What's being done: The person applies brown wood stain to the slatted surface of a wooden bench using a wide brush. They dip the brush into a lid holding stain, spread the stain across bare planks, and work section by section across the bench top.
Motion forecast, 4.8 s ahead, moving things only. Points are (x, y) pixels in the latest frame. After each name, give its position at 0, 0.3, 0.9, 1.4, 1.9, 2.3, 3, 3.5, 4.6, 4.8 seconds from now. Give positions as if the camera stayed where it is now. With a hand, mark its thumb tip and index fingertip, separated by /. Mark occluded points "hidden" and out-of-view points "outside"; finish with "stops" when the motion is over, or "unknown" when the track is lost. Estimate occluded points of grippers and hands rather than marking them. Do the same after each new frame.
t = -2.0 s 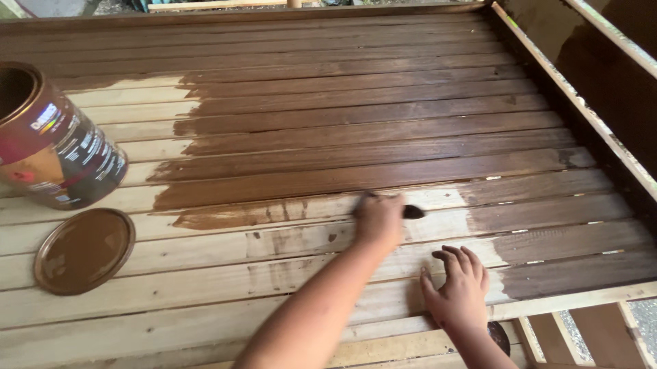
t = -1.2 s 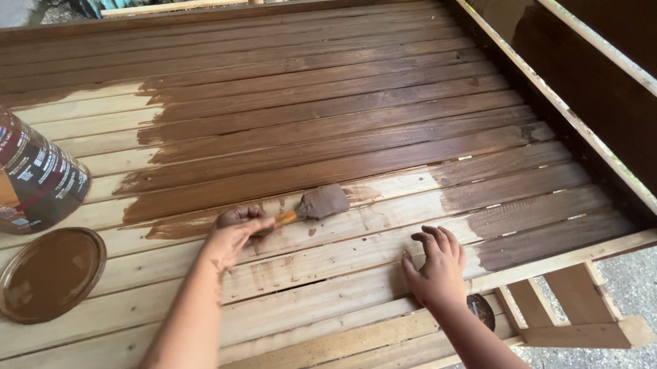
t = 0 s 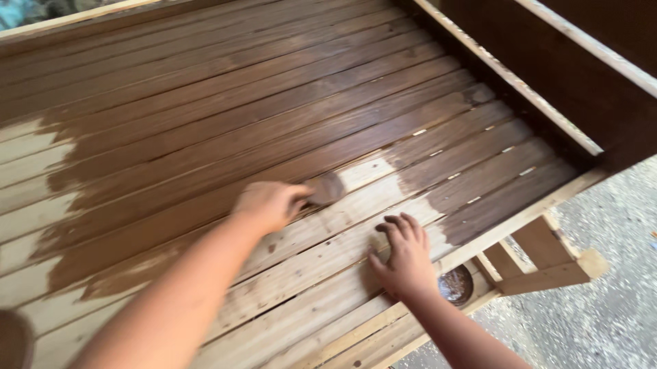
wide cloth-wrapped brush with orange handle: (308, 194) (376, 167) (206, 237) (282, 206) (334, 183) (373, 169) (188, 247) (362, 173) (184, 245) (180, 242)
left hand: (297, 206)/(309, 193) (368, 173)/(379, 167) (190, 251)/(210, 236) (273, 218)/(280, 207) (316, 196)/(331, 183) (358, 174)/(360, 176) (171, 258)/(192, 243) (340, 179)/(354, 174) (164, 259)/(169, 245) (160, 254)/(177, 233)
right hand: (372, 251)/(380, 227) (371, 254)/(379, 231) (370, 250)/(370, 231) outside outside/(365, 309) (334, 287)/(370, 240) (274, 304)/(355, 234) (266, 320)/(348, 242) (279, 306)/(357, 232) (279, 308)/(358, 233)

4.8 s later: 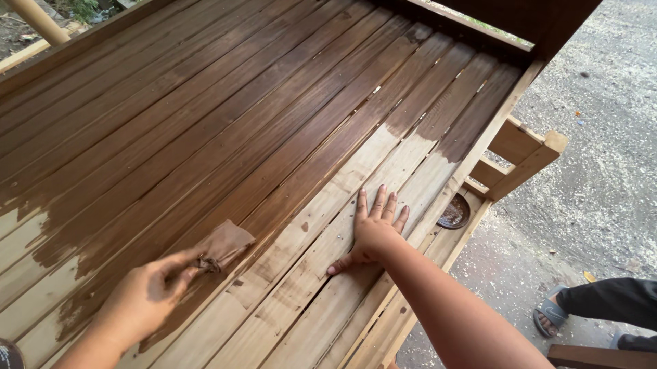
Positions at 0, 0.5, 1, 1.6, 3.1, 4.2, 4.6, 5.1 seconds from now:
wide cloth-wrapped brush with orange handle: (208, 260) (244, 239) (359, 130) (264, 223) (275, 209) (268, 198) (294, 174) (359, 109)
left hand: (196, 277)/(200, 254) (233, 254)/(244, 233) (345, 140)/(346, 142) (254, 237)/(263, 224) (270, 223)/(274, 210) (258, 215)/(263, 193) (287, 187)/(291, 173) (355, 120)/(352, 114)
right hand: (329, 278)/(368, 187) (327, 283)/(367, 192) (325, 291)/(364, 196) (324, 286)/(364, 193) (324, 285)/(364, 193) (323, 285)/(362, 194) (323, 287)/(363, 195) (322, 295)/(360, 201)

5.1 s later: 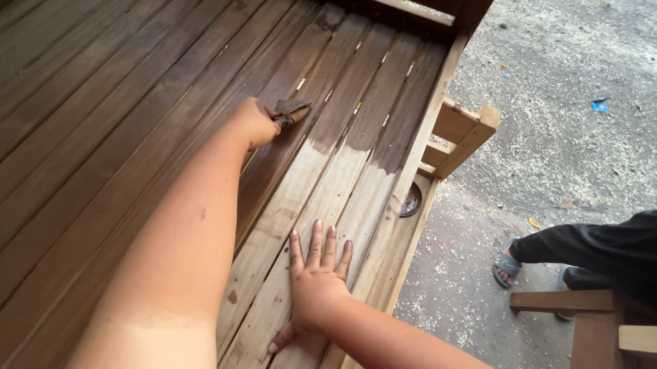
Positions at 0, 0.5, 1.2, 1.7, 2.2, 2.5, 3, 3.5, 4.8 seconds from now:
wide cloth-wrapped brush with orange handle: (281, 116) (199, 242) (267, 179) (329, 75) (253, 196) (186, 312) outside (198, 271) outside
left hand: (279, 131)/(275, 123) (192, 265)/(189, 243) (262, 195)/(261, 178) (316, 90)/(317, 84) (241, 214)/(249, 194) (177, 342)/(179, 309) outside (197, 287)/(194, 266) outside
right hand: (276, 360)/(301, 232) (275, 345)/(301, 222) (300, 281)/(324, 177) (304, 291)/(316, 192) (295, 274)/(322, 183) (253, 339)/(291, 234) outside/(249, 262) outside/(255, 260) outside

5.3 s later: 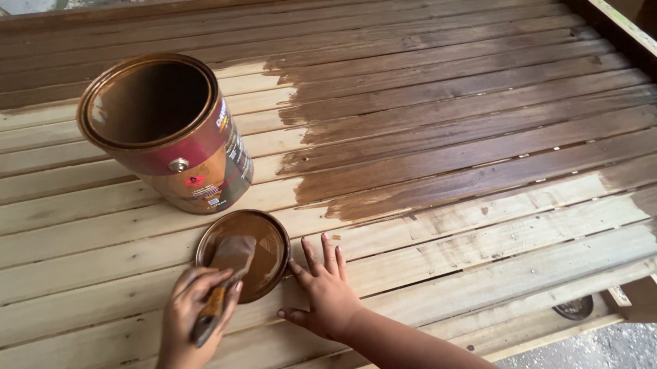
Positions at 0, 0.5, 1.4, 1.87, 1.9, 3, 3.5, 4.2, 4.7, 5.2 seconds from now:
wide cloth-wrapped brush with orange handle: (223, 281) (194, 285) (315, 237) (419, 222) (430, 219) (390, 219) (299, 235) (530, 182) (386, 223) (387, 236)
left hand: (234, 292)/(225, 279) (198, 261)/(179, 250) (318, 235)/(322, 225) (425, 221)/(429, 211) (436, 219)/(440, 209) (403, 219)/(402, 213) (309, 229)/(309, 219) (548, 181)/(540, 177) (402, 224)/(384, 200) (395, 234)/(393, 230)
right hand: (281, 317)/(293, 260) (322, 301)/(331, 256) (483, 251)/(504, 228) (546, 242)/(561, 229) (551, 239)/(565, 228) (545, 239)/(556, 244) (526, 238)/(557, 225) (517, 253)/(552, 240) (521, 249)/(554, 235) (521, 249)/(553, 235)

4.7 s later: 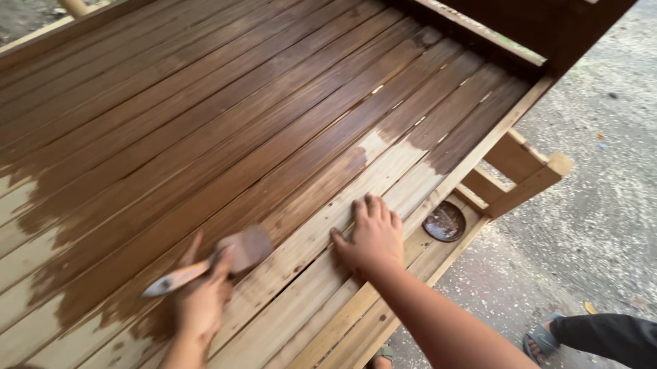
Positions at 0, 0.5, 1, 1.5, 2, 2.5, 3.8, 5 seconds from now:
wide cloth-wrapped brush with orange handle: (214, 264) (199, 290) (194, 294) (344, 162) (274, 218) (241, 246) (271, 219) (232, 269)
left hand: (227, 259)/(205, 241) (202, 284)/(208, 277) (204, 290)/(202, 286) (357, 157)/(343, 151) (286, 216)/(280, 213) (245, 250)/(253, 246) (281, 212)/(279, 205) (240, 263)/(241, 262)

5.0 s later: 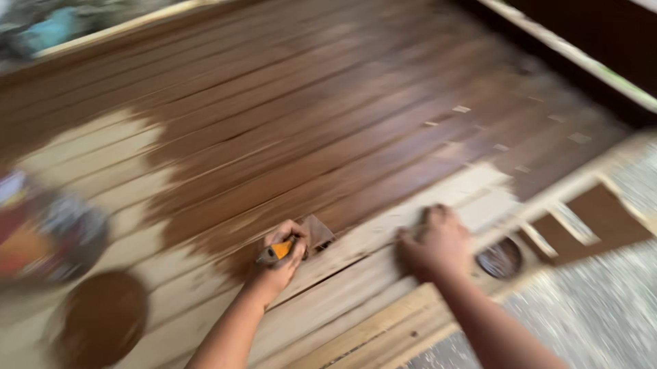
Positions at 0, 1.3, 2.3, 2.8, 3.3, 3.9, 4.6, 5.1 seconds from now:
wide cloth-wrapped brush with orange handle: (296, 244) (156, 282) (432, 169) (478, 149) (342, 193) (428, 155) (406, 161) (430, 146)
left hand: (304, 241)/(305, 240) (159, 285)/(175, 267) (444, 168)/(443, 163) (483, 146)/(481, 141) (354, 189)/(355, 191) (436, 151)/(424, 155) (418, 154)/(414, 164) (440, 139)/(438, 145)
right hand: (404, 231)/(430, 212) (405, 224)/(434, 205) (444, 216)/(450, 202) (442, 224)/(448, 201) (435, 218)/(461, 189) (419, 229)/(469, 194) stops

